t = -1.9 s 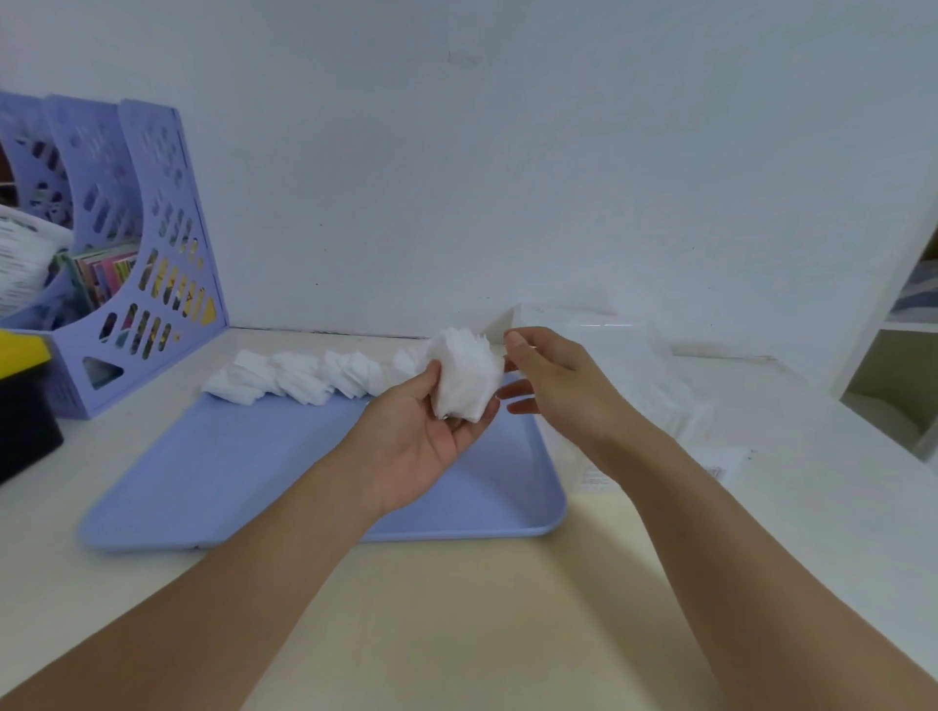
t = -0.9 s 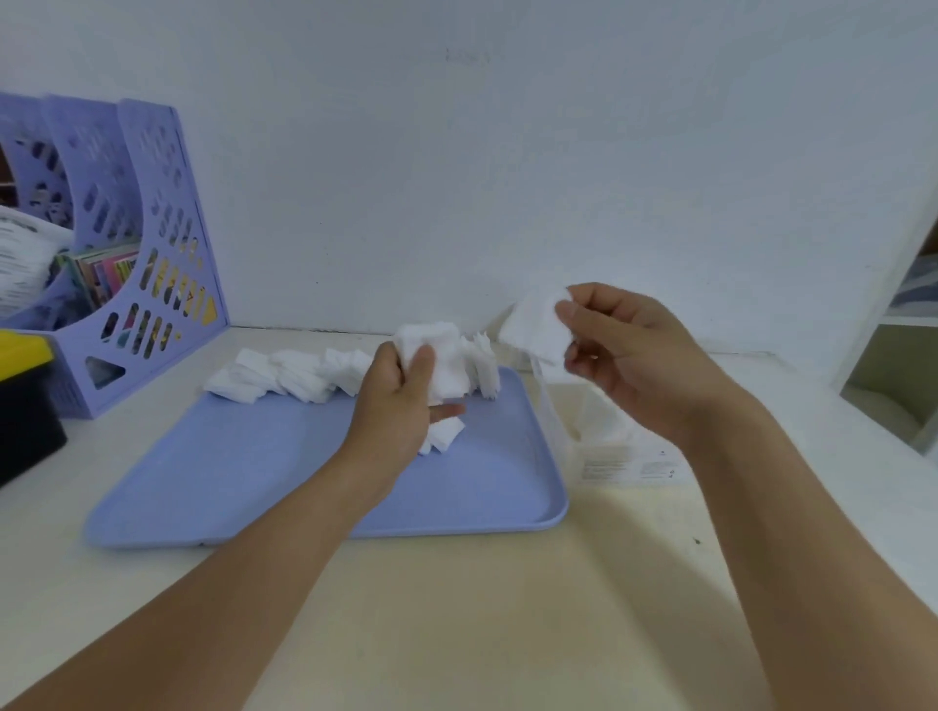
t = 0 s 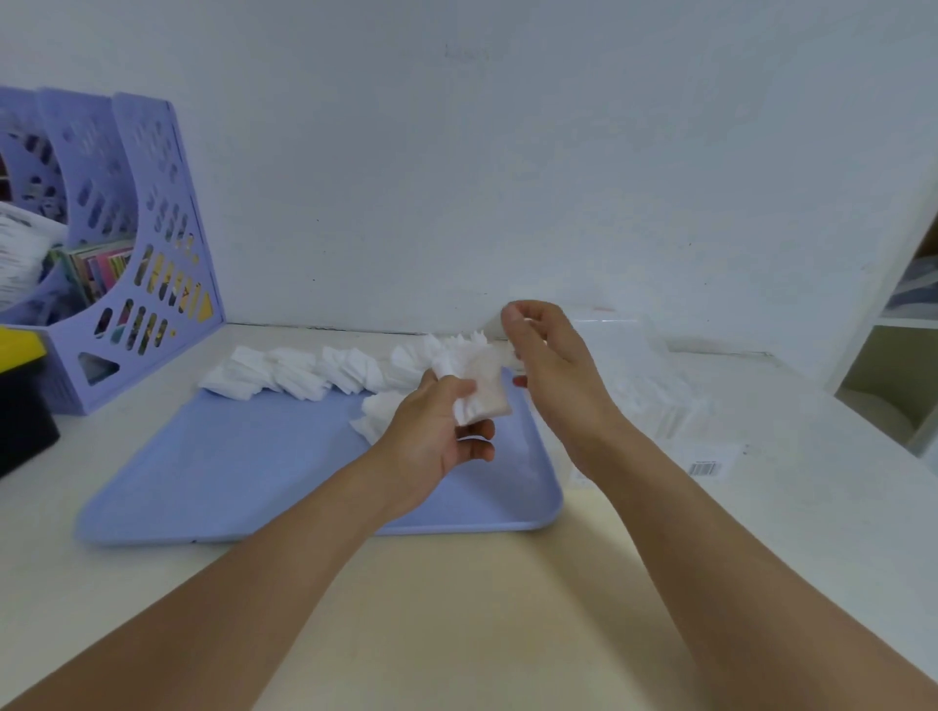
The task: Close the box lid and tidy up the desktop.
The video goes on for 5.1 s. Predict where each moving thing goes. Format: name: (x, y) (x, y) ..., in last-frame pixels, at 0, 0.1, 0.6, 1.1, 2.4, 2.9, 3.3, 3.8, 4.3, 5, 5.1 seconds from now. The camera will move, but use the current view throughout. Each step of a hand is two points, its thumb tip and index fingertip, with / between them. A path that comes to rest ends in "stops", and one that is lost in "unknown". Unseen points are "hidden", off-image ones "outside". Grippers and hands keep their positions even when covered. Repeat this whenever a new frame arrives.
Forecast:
stack of white cotton pads: (478, 386) (481, 399) (528, 339) (624, 336) hidden hidden hidden hidden hidden hidden hidden
stack of white cotton pads: (381, 416) (381, 416) (381, 416) (381, 416) (381, 416) (404, 421) (441, 357) (464, 401) (521, 341) (512, 352) (515, 355)
left hand: (471, 385)/(486, 376) (479, 384)/(511, 390) (534, 334)/(521, 316) (566, 386)/(536, 358) (482, 308)/(457, 320) (422, 408)/(400, 402) (447, 341)/(453, 350) (474, 405)/(461, 389) (500, 329)/(511, 347) (480, 328)/(513, 346) (490, 350)/(510, 351)
right hand: (505, 311)/(500, 311) (488, 315)/(481, 308) (534, 321)/(515, 319) (611, 338)/(632, 333) (539, 335)/(538, 306) (395, 454)/(434, 425) (465, 388)/(470, 369) (548, 319)/(551, 321) (522, 359)/(508, 330) (516, 343)/(511, 344) (520, 343)/(520, 349)

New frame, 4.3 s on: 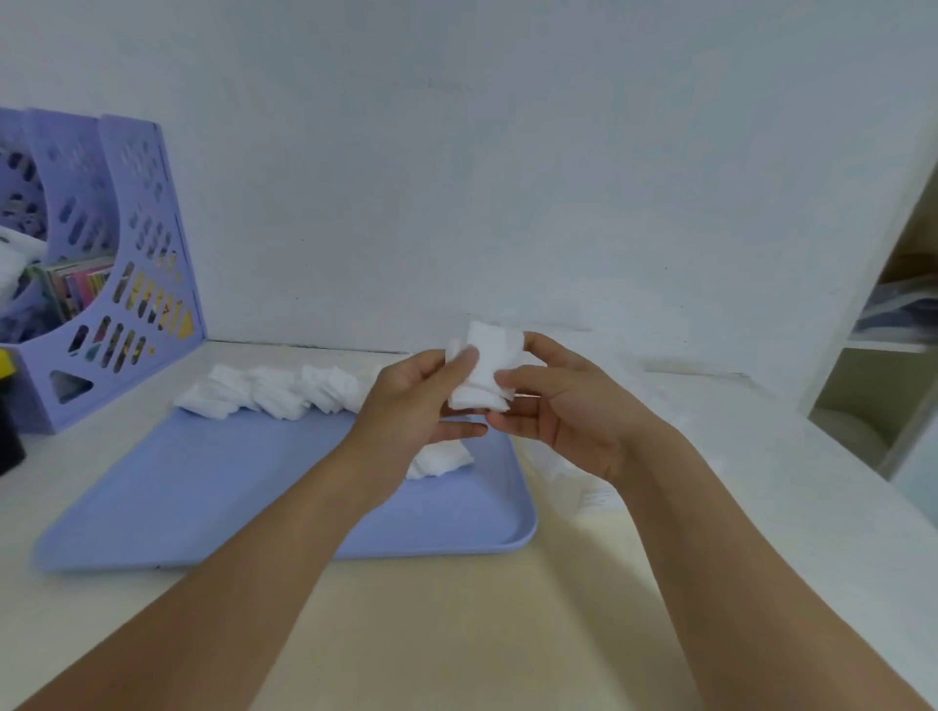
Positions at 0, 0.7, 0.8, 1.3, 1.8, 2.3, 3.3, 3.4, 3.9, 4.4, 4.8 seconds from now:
stack of white cotton pads: (484, 367) (477, 377) (481, 379) (473, 394) (454, 397) (379, 390) (454, 389) (456, 387) (463, 386) (442, 379) (466, 375)
left hand: (475, 352)/(486, 368) (456, 350)/(489, 367) (465, 372)/(486, 372) (464, 391)/(492, 378) (462, 359)/(492, 353) (387, 371)/(376, 371) (451, 387)/(472, 383) (449, 382)/(471, 379) (454, 379)/(474, 382) (437, 370)/(456, 369) (464, 380)/(487, 368)
right hand: (497, 381)/(483, 352) (491, 365)/(487, 366) (495, 364)/(496, 371) (477, 387)/(483, 387) (470, 337)/(483, 305) (425, 445)/(440, 431) (465, 400)/(479, 356) (466, 399)/(481, 356) (470, 393)/(493, 351) (519, 322)/(531, 343) (479, 361)/(498, 394)

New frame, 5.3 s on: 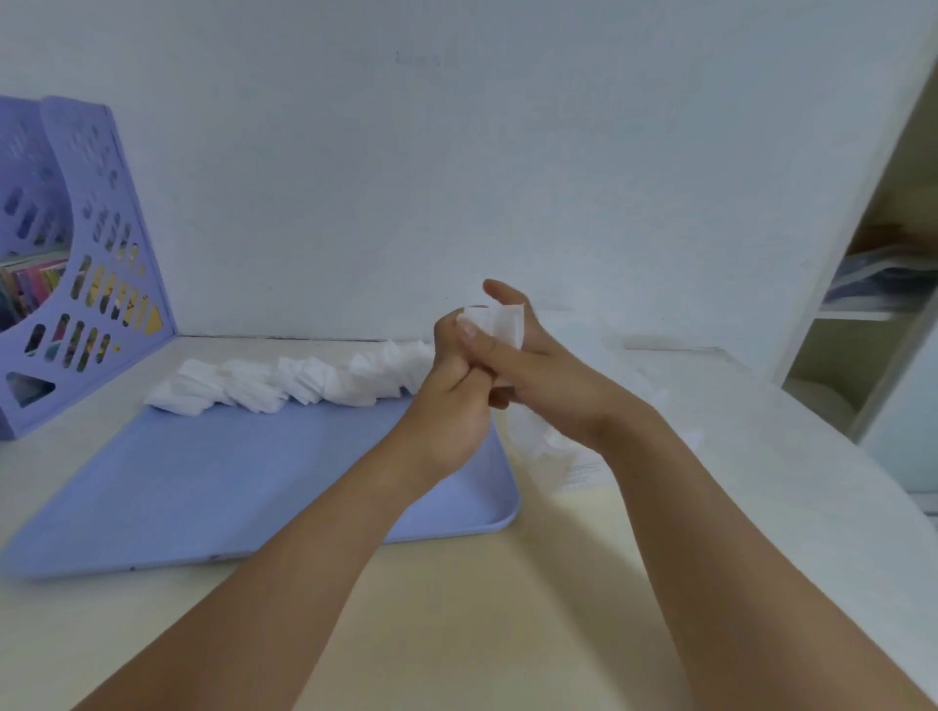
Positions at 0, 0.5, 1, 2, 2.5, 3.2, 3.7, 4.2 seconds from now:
stack of white cotton pads: (495, 330) (574, 332) (552, 341) (542, 394) hidden hidden hidden hidden
stack of white cotton pads: (410, 364) (410, 364) (410, 364) (410, 364) (410, 364) (410, 364) (410, 364) (389, 363)
clear plastic box with hinged lid: (586, 440) (586, 440) (586, 440) (593, 435) (580, 425) (577, 423) (591, 423) (591, 423)
left hand: (486, 347)/(494, 320) (538, 395)/(507, 333) (553, 424)/(528, 399) (528, 416)/(505, 380) (541, 419)/(535, 406) (542, 412)/(511, 390) (452, 362)/(448, 374) (360, 384)/(360, 350)
right hand: (464, 323)/(485, 284) (538, 322)/(558, 333) (537, 335)/(538, 351) (536, 377)/(544, 409) (547, 415)/(557, 412) (533, 406)/(545, 402) (516, 359)/(522, 377) (405, 389)/(424, 317)

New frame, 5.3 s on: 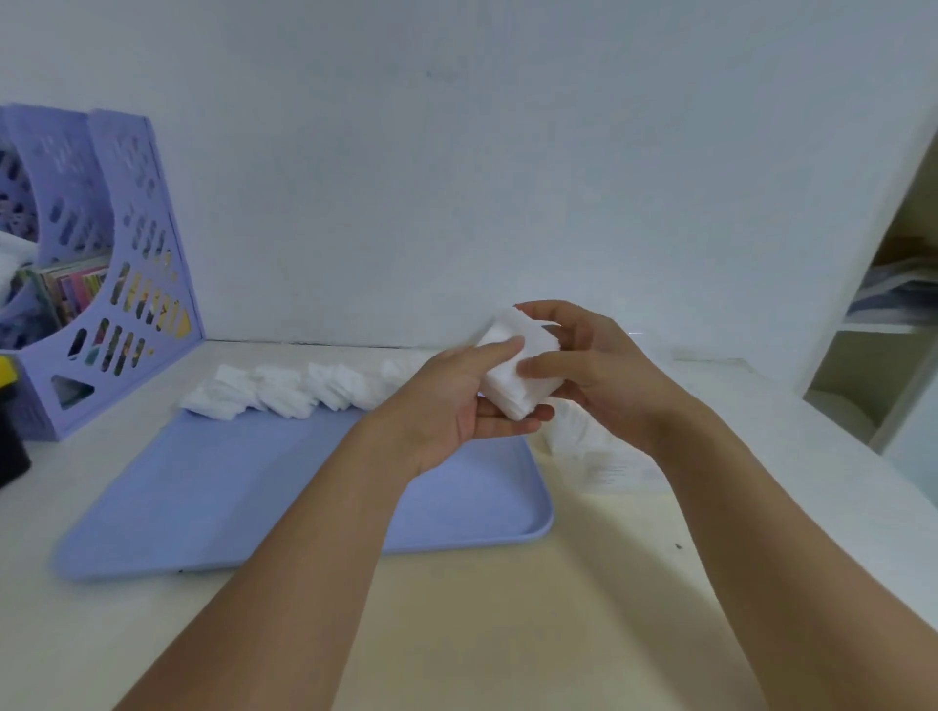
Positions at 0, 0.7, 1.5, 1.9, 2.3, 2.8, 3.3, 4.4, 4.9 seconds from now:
stack of white cotton pads: (516, 362) (567, 382) (561, 381) (565, 380) (567, 384) (558, 386) (555, 389) (547, 382) (549, 379)
left hand: (524, 339)/(538, 356) (552, 416)/(565, 372) (521, 398)/(551, 364) (529, 382)/(551, 365) (551, 372)/(558, 375) (563, 392)/(560, 369) (565, 376)/(561, 369) (549, 372)/(555, 360) (524, 372)/(543, 372)
right hand: (527, 369)/(510, 320) (558, 363)/(558, 358) (562, 371)/(557, 345) (565, 371)/(554, 343) (564, 370)/(566, 364) (562, 365)/(555, 362) (558, 380)/(556, 371) (557, 369)/(559, 364) (565, 331)/(549, 301)

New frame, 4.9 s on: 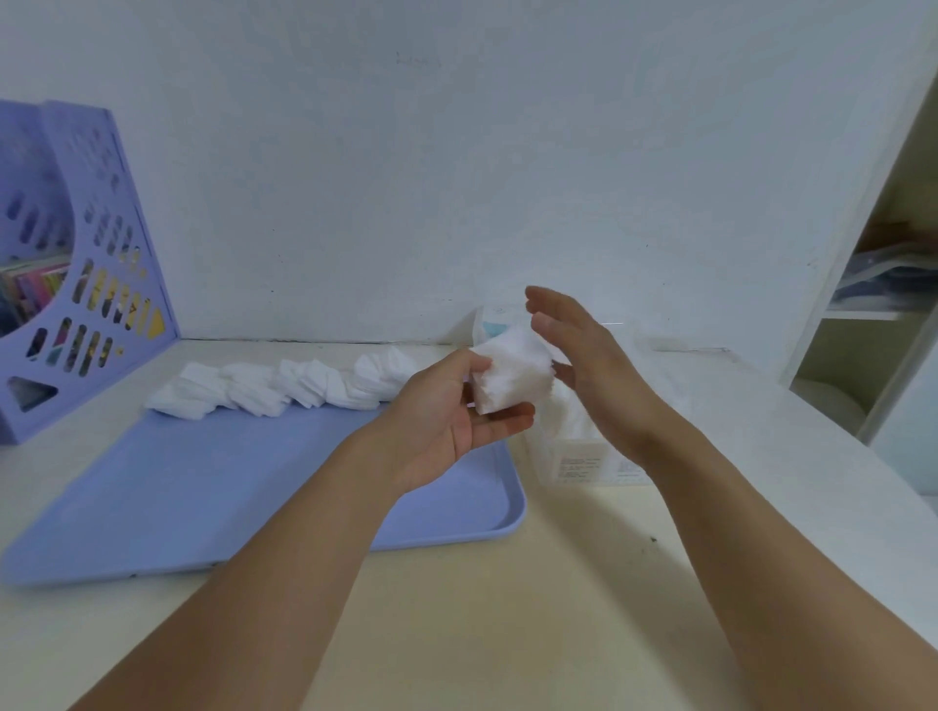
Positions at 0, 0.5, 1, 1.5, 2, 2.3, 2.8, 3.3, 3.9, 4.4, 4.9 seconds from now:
stack of white cotton pads: (511, 369) (523, 366) (505, 381) (500, 377) (487, 371) (482, 370) (485, 374) (480, 375) (477, 373) (474, 376) (497, 385)
left hand: (493, 364)/(515, 364) (513, 393)/(555, 366) (527, 360)/(544, 367) (489, 321)/(542, 358) (500, 323)/(519, 339) (493, 324)/(511, 334) (491, 324)/(510, 344) (490, 325)/(503, 338) (486, 321)/(502, 340) (486, 318)/(512, 343) (540, 378)/(547, 368)
right hand: (530, 321)/(518, 290) (480, 407)/(506, 279) (484, 435)/(495, 289) (489, 405)/(491, 314) (504, 355)/(497, 354) (517, 346)/(526, 356) (507, 372)/(505, 355) (541, 324)/(534, 334) (533, 322)/(532, 330) (491, 376)/(498, 362) (458, 447)/(459, 335)

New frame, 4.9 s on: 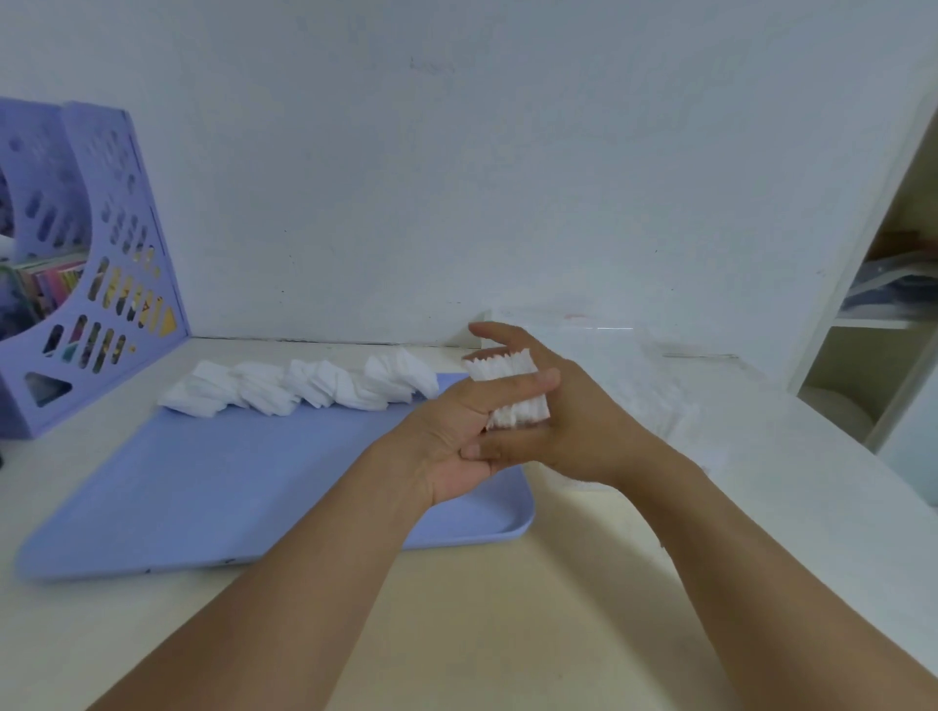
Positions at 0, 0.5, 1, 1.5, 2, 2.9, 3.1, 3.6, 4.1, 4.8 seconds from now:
stack of white cotton pads: (509, 388) (538, 375) (661, 363) (660, 408) (646, 397) hidden hidden hidden hidden hidden
stack of white cotton pads: (396, 375) (396, 375) (396, 375) (396, 375) (396, 375) (396, 375) (374, 376) (388, 382) (462, 340) (493, 353)
clear plastic box with hinged lid: (630, 405) (630, 405) (630, 405) (607, 411) (585, 406) (610, 401) stops
left hand: (552, 382)/(559, 372) (532, 368)/(556, 339) (608, 466)/(603, 371) (587, 447)/(557, 472) (577, 446)/(553, 473) (331, 386)/(346, 349) (344, 394)/(352, 364) (347, 404)/(361, 396) (447, 322)/(468, 336) (473, 382)/(489, 342)
right hand: (469, 450)/(471, 338) (503, 387)/(502, 312) (639, 342)/(652, 352) (620, 436)/(662, 387) (644, 425)/(645, 387) (379, 409)/(401, 322) (368, 414)/(365, 342) (404, 389)/(399, 369) (473, 341)/(449, 331) (495, 348)/(472, 344)

